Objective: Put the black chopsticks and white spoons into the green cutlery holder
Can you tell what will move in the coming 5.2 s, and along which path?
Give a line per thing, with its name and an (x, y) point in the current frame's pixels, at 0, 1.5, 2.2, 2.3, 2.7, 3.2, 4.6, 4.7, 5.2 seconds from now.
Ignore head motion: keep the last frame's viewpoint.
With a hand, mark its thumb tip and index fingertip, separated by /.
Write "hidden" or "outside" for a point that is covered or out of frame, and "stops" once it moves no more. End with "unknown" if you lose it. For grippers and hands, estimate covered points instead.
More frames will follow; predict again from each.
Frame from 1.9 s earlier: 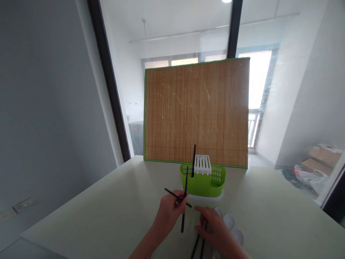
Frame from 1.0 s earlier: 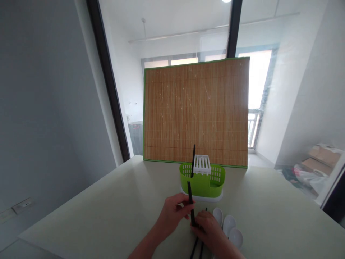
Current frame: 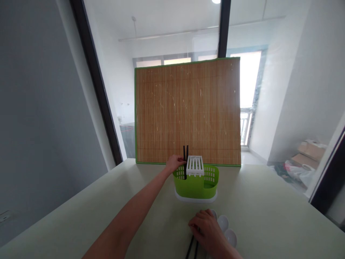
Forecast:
pair of black chopsticks: (194, 244) (182, 232) (184, 212) (188, 211) (190, 209) (171, 173) (183, 163) stops
white plastic spoon: (212, 215) (212, 215) (212, 215) (212, 215) (212, 215) (212, 215) (212, 215) (212, 215) (205, 215)
left hand: (186, 162)/(184, 161) (173, 252)/(178, 243) (186, 215)/(188, 211) (190, 215)/(192, 211) (191, 212)/(193, 210) (172, 173)/(172, 169) (183, 180)/(183, 178) (188, 189)/(187, 187) (204, 210)/(204, 206)
right hand: (192, 226)/(190, 229) (198, 220)/(194, 222) (193, 241)/(186, 228) (193, 237)/(188, 232) (192, 232)/(192, 234) (196, 229)/(189, 223) (195, 227)/(191, 229) (196, 228)/(192, 231) (199, 221)/(196, 224)

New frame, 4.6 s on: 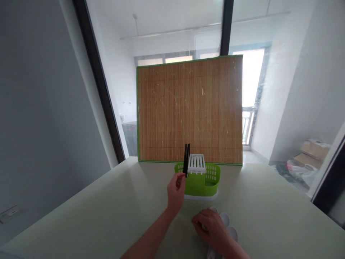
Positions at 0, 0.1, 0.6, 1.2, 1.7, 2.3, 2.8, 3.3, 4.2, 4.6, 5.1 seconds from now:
white plastic spoon: (213, 210) (213, 210) (205, 210) (196, 211) (184, 200) (180, 163) stops
white plastic spoon: (224, 219) (224, 219) (224, 219) (224, 219) (224, 219) (224, 219) (224, 219) (224, 219) (224, 219) (224, 219) (213, 236)
left hand: (184, 177)/(185, 176) (190, 186)/(189, 185) (205, 207)/(205, 203) (193, 193)/(193, 196) (175, 190)/(175, 190) (177, 155)/(176, 157) (176, 161)/(176, 159) (188, 175)/(190, 174) (187, 153)/(189, 151) (190, 183)/(191, 179) (217, 208)/(219, 204)
right hand: (197, 223)/(193, 225) (197, 224)/(193, 227) (200, 218)/(198, 220) (205, 211)/(204, 211) (196, 224)/(192, 218) (197, 223)/(193, 220) (198, 226)/(192, 223) (198, 226)/(192, 225) (199, 223)/(194, 224) (210, 203)/(207, 203) (221, 196)/(218, 192)

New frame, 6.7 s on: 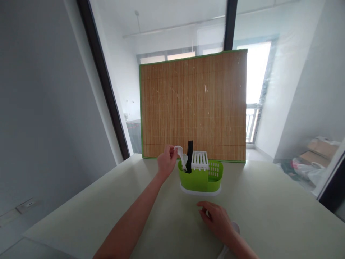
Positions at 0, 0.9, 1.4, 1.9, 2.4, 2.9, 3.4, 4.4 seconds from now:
white plastic spoon: (231, 238) (231, 238) (221, 227) (212, 217) (203, 207) (189, 179) (184, 160) hidden
left hand: (177, 150)/(175, 151) (180, 158)/(177, 156) unknown
right hand: (204, 211)/(198, 206) (204, 211)/(198, 208) (218, 201)/(213, 196) (220, 198)/(217, 193) (202, 208)/(203, 211) (202, 210)/(199, 209) (201, 211)/(199, 213) (202, 222)/(200, 225)

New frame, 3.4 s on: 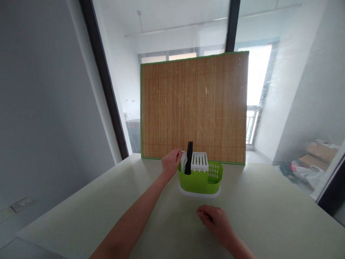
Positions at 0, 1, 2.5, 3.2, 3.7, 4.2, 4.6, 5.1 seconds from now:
green cutlery holder: (200, 181) (200, 181) (208, 179) (261, 172) (264, 173) stops
left hand: (181, 153)/(181, 153) (198, 202)/(199, 200) (201, 212)/(199, 218) stops
right hand: (200, 213)/(197, 215) (200, 224)/(198, 228) (220, 184)/(223, 185) (276, 182)/(280, 181) (282, 184)/(283, 179) (234, 203)/(238, 209) (216, 210)/(220, 214) (216, 211)/(219, 214)

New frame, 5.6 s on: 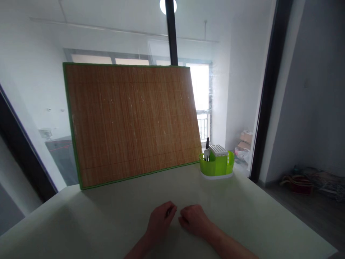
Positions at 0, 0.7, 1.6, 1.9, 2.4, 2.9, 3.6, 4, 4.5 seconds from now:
green cutlery holder: (216, 165) (217, 165) (200, 181) (179, 195) (163, 215) (160, 218) stops
bunch of white spoons: (206, 154) (206, 154) (206, 154) (206, 154) (206, 154) (206, 154) (143, 197) (136, 195) outside
left hand: (176, 207)/(174, 215) (208, 171)/(208, 160) (187, 180)/(184, 178) (162, 196)/(160, 193) (141, 219)/(138, 219) (129, 225)/(129, 221) (146, 198)/(147, 191) (138, 186)/(136, 184) (52, 229)/(59, 219)
right hand: (182, 219)/(184, 220) (181, 217)/(182, 218) (182, 219)/(185, 222) (181, 225)/(185, 229) (180, 229)/(185, 234) (179, 232)/(184, 237) (179, 232)/(183, 237) (179, 232)/(183, 236) (180, 234)/(184, 239)

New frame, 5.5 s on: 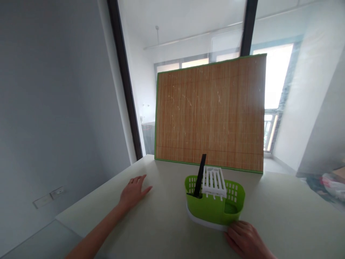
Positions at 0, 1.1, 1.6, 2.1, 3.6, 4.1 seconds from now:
green cutlery holder: (213, 206) (213, 206) (213, 206) (213, 206) (213, 204) (194, 189)
bunch of white spoons: (131, 191) (131, 200) stops
bunch of black chopsticks: (201, 176) (199, 175) (181, 157) (114, 185) (102, 207) (102, 207)
left hand: (152, 187)/(147, 177) (206, 162)/(203, 167) (181, 137)/(180, 147) (139, 167)/(135, 172) (254, 221)/(256, 213) (213, 198)/(214, 197)
right hand: (228, 232)/(232, 240) (228, 230)/(232, 238) (228, 230)/(232, 238) (229, 232)/(232, 240) (238, 213)/(234, 208) (227, 231)/(232, 238)

